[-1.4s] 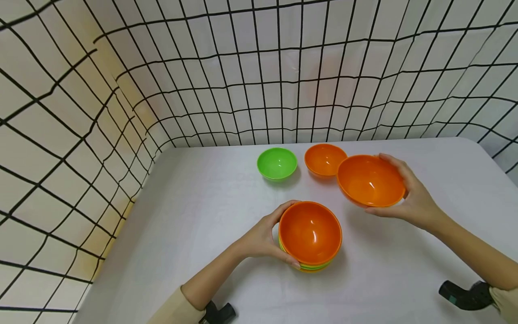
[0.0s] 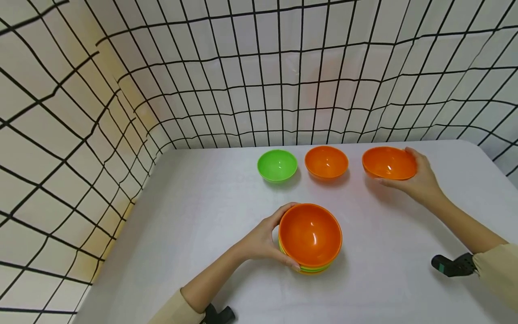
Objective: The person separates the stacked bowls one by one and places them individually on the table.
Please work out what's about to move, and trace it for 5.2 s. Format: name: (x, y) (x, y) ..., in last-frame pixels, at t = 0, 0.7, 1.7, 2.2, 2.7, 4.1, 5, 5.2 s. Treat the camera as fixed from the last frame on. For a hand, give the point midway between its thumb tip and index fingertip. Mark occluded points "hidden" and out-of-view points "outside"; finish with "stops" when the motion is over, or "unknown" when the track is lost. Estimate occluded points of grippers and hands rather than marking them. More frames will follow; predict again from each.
orange bowl: (389, 165) (378, 158) stops
right hand: (397, 162) (387, 156) (383, 161) (384, 160) (392, 152) (339, 193) (319, 228) (319, 233)

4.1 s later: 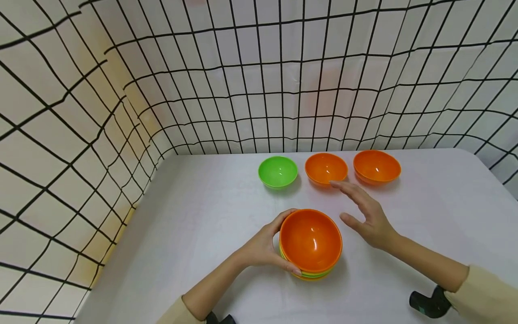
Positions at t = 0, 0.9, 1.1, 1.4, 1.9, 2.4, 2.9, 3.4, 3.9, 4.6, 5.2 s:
dark orange bowl: (311, 241) (311, 241) (311, 241) (310, 241) (311, 240) (310, 240) (311, 239) (314, 237) (330, 220) (371, 195) (411, 190)
right hand: (338, 198) (319, 233) (319, 237) (318, 240) (317, 239) (318, 239) (317, 238) (321, 235) (341, 219) (379, 197) (420, 191)

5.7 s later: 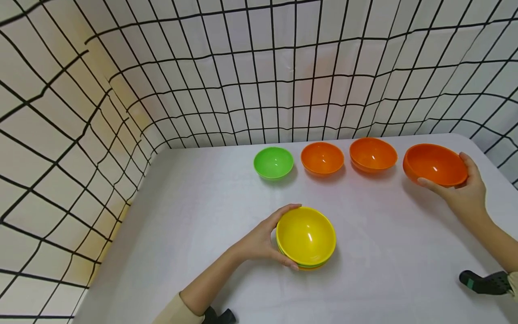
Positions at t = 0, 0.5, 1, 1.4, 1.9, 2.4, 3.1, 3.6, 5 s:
dark orange bowl: (435, 167) (438, 153) stops
right hand: (444, 168) (447, 151) (444, 151) (442, 154) (445, 155) (442, 149) (428, 146) (374, 179) (321, 214)

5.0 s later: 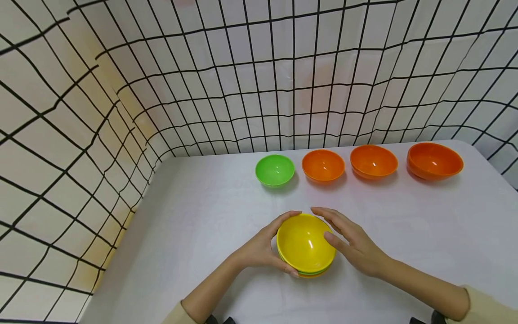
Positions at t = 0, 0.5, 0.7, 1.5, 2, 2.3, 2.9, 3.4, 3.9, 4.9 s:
yellow bowl: (307, 243) (307, 243) (307, 243) (307, 243) (307, 243) (307, 242) (308, 241) (315, 230) (330, 218) (389, 207)
right hand: (321, 220) (316, 225) (312, 234) (310, 244) (311, 245) (311, 246) (310, 247) (322, 233) (336, 220) (395, 208)

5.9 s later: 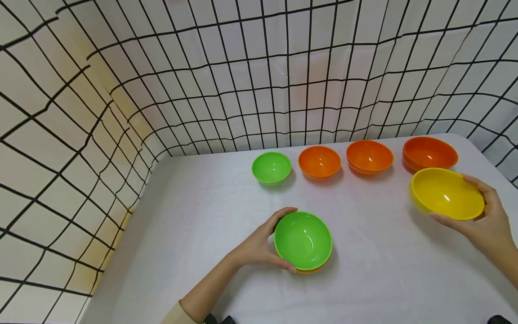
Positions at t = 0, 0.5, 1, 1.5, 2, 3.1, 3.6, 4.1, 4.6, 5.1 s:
yellow bowl: (446, 194) (453, 191) (457, 193) stops
right hand: (453, 193) (460, 189) (467, 192) (469, 194) (472, 191) (438, 185) (381, 184) (361, 191) (325, 213) (310, 224)

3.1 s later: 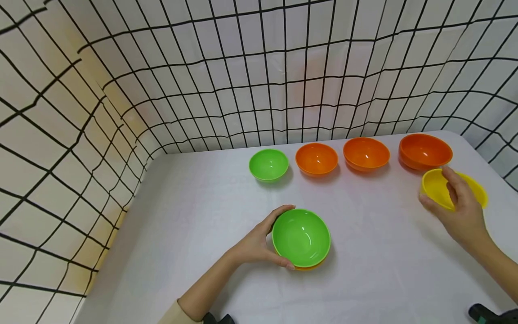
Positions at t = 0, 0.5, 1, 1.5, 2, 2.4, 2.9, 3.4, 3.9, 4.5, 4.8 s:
right hand: (434, 182) (379, 182) (359, 188) (324, 210) (308, 222) (304, 227) (306, 238) (305, 239) (304, 239) (305, 239) (305, 235)

